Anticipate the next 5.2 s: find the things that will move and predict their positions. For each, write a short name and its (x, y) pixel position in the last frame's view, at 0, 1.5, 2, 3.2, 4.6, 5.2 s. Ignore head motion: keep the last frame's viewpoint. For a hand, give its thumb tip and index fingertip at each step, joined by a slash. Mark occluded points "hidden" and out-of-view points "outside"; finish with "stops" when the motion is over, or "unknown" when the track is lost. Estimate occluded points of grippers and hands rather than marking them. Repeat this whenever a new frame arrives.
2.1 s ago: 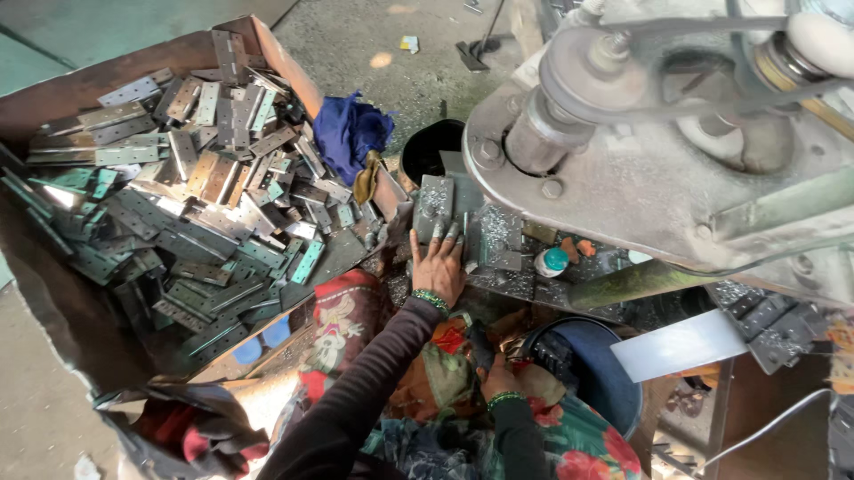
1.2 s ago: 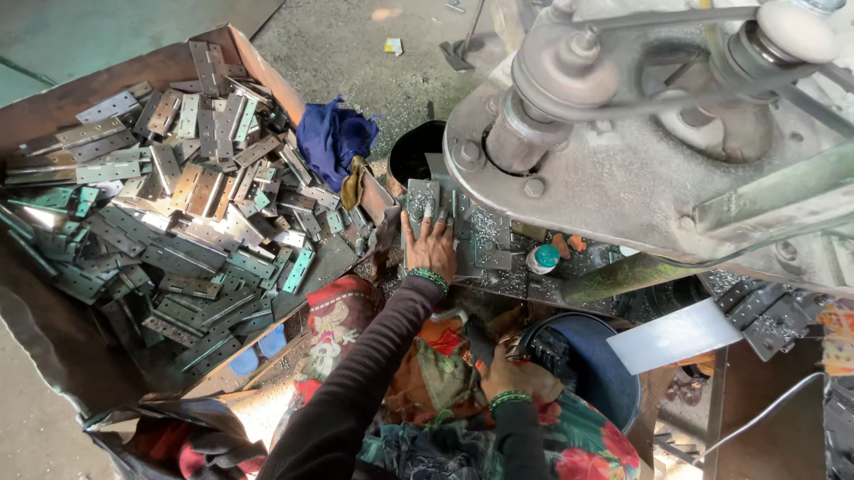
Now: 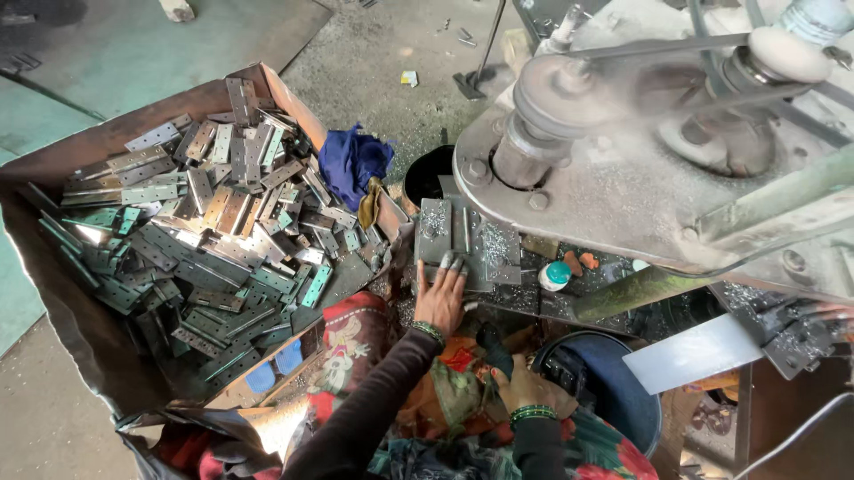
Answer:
drill press lever with black grip: (495, 351) (496, 352) (486, 367) (489, 364) (503, 359) (506, 359)
steel hinge: (466, 240) (465, 262) (466, 253) (464, 229) hidden hidden
left hand: (467, 295)/(464, 262) (469, 295)/(471, 261) (463, 285)/(460, 254) (461, 265)/(460, 239) (363, 292)/(361, 272) (272, 314)/(259, 305)
right hand: (494, 371)/(518, 356) (493, 373)/(518, 360) (476, 377)/(500, 363) (477, 377)/(503, 354) (503, 378)/(518, 363) (502, 375)/(519, 362)

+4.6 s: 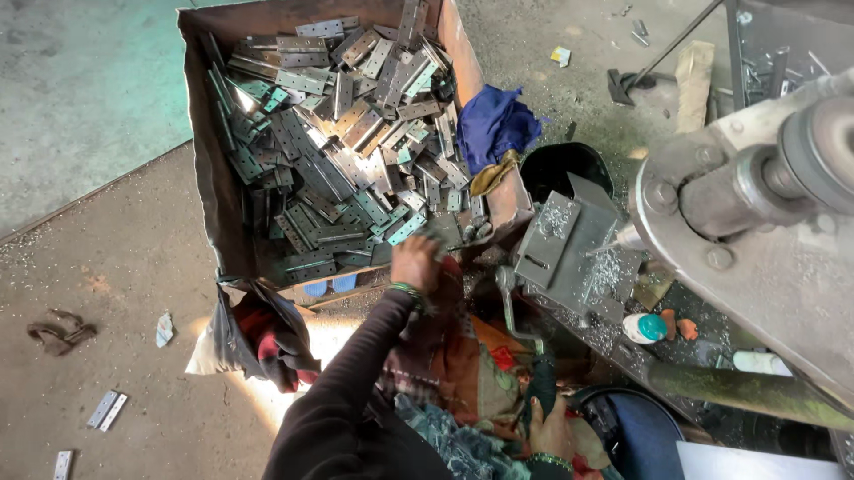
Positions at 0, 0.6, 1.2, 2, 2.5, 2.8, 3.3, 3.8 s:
steel hinge: hidden (333, 225) (540, 274) (564, 261) (568, 251) (567, 259) (568, 254) (573, 244)
left hand: (441, 255)/(447, 236) (352, 237)/(345, 223) (542, 260)/(542, 236) (552, 284)/(562, 252) (561, 287)/(561, 251) (541, 287)/(554, 261) (544, 283)/(553, 262) (550, 272)/(558, 251)
right hand: (535, 398)/(555, 392) (535, 395)/(556, 391) (522, 388)/(547, 385) (516, 382)/(556, 373) (524, 390)/(565, 377) (521, 393)/(559, 381) (510, 382)/(547, 373) (514, 388)/(546, 378)

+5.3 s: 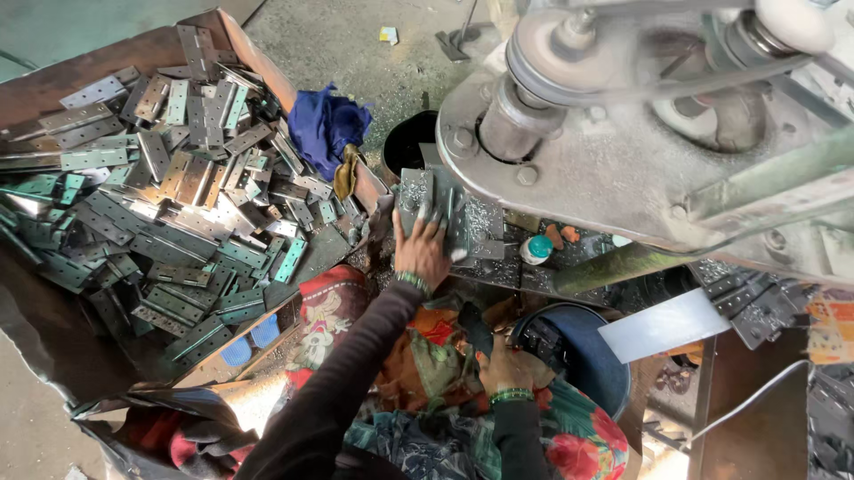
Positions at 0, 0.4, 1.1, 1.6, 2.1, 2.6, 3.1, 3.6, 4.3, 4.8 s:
steel hinge: (451, 213) (456, 255) (448, 237) (448, 225) (448, 212) (450, 199) (454, 191) (450, 172) hidden hidden
left hand: (450, 258)/(439, 227) (439, 271)/(451, 258) (443, 259)/(440, 230) (448, 259)/(442, 227) (445, 245)/(441, 221) (442, 240)/(443, 214) (450, 217)/(447, 197) (455, 217)/(454, 187) (235, 319)/(175, 305) (215, 333)/(181, 314)
right hand: (479, 354)/(497, 335) (476, 352)/(496, 331) (480, 350)/(503, 329) (462, 356)/(483, 334) (457, 356)/(479, 334) (459, 348)/(484, 325) (460, 344)/(489, 319) (478, 352)/(498, 334) stops

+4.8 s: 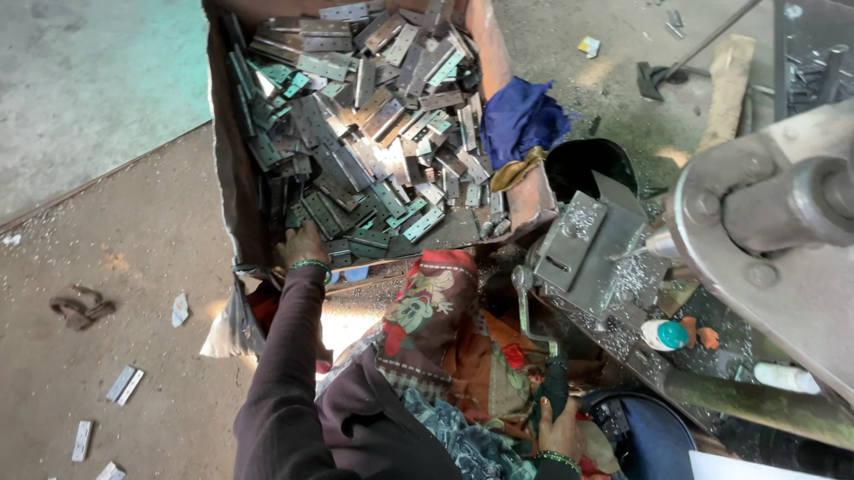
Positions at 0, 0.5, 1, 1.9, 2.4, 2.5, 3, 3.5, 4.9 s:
drill press lever with black grip: (555, 384) (552, 385) (553, 384) (539, 384) stops
steel hinge: hidden hidden (334, 242) (571, 285) (582, 264) (582, 264) (580, 264) (590, 250) (598, 240)
left hand: (329, 250)/(312, 222) (331, 254)/(305, 218) (352, 242)/(330, 221) (559, 303)/(568, 274) (565, 285)/(577, 258) (564, 290)/(577, 263) (556, 288)/(569, 263) (567, 279)/(581, 252) (580, 268)/(585, 245)
right hand: (543, 397)/(565, 395) (542, 399)/(564, 397) (541, 396)/(564, 392) (526, 389)/(563, 383) (528, 389)/(566, 383) (525, 387)/(561, 380) (521, 392)/(562, 377) (530, 397)/(568, 381) (523, 392)/(558, 382)

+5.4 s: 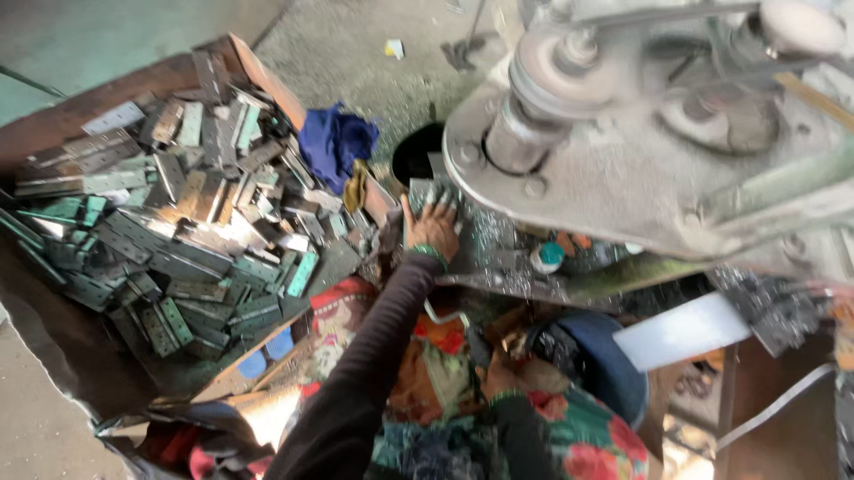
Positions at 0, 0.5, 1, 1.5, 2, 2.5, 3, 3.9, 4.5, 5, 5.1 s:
drill press lever with black grip: (478, 347) (484, 333) (486, 336) (488, 330) (487, 332) (485, 339) (482, 345) (479, 348) (505, 330) stops
steel hinge: (456, 203) (464, 266) (454, 245) (460, 235) (457, 235) (458, 229) (457, 222) (460, 207) (457, 198) stops
left hand: (451, 231)/(452, 208) (443, 282)/(450, 265) (476, 263)/(476, 244) (456, 263)/(452, 234) (455, 263)/(451, 244) (452, 265)/(450, 242) (459, 254)/(452, 232) (457, 225)/(454, 197) (332, 298)/(312, 281) (231, 320)/(181, 310) (231, 323)/(185, 309)
right hand: (468, 363)/(496, 331) (486, 355)/(508, 335) (480, 353)/(508, 328) (486, 350)/(511, 332) (490, 353)/(517, 330) (487, 360)/(514, 333) (479, 360)/(500, 336) (469, 350)/(500, 322) (502, 345)/(520, 332) stops

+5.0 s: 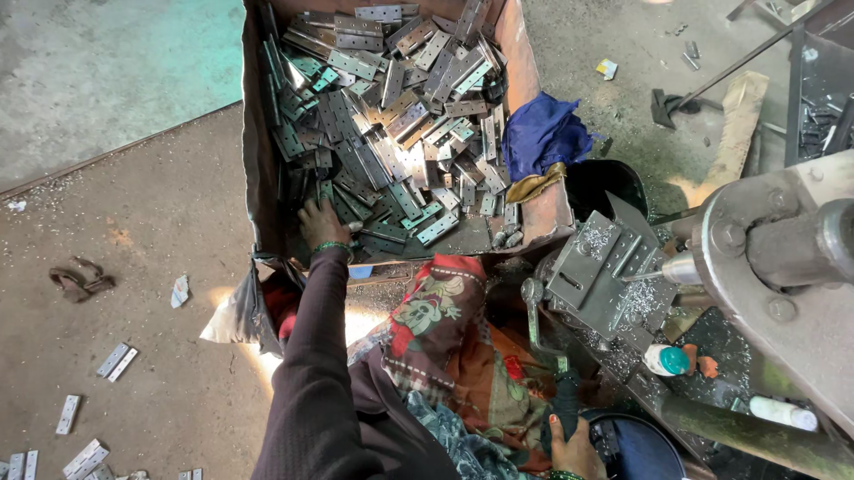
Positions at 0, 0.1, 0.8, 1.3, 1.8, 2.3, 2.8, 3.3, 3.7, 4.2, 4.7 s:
drill press lever with black grip: (566, 400) (565, 399) (557, 399) (554, 399) (549, 400) (543, 402) (542, 397) (547, 393) (550, 390) (544, 392) (533, 396)
steel hinge: hidden hidden hidden hidden (311, 209) (396, 229) (585, 301) (592, 288) stops
left hand: (351, 224)/(324, 192) (350, 228)/(327, 193) (354, 234)/(325, 209) (356, 224)/(325, 214) (332, 224)/(311, 212) (409, 218)/(400, 211) (552, 324)/(579, 312) (571, 313)/(582, 283) (570, 310)/(579, 289) stops
right hand: (552, 413)/(575, 414) (552, 412)/(577, 414) (545, 415)/(564, 417) (542, 413)/(562, 415) (538, 412)/(561, 413) (532, 412)/(552, 411) (529, 409)/(550, 412) (535, 414)/(562, 416) (540, 413)/(573, 412) (532, 412)/(564, 408) (519, 402)/(562, 390)

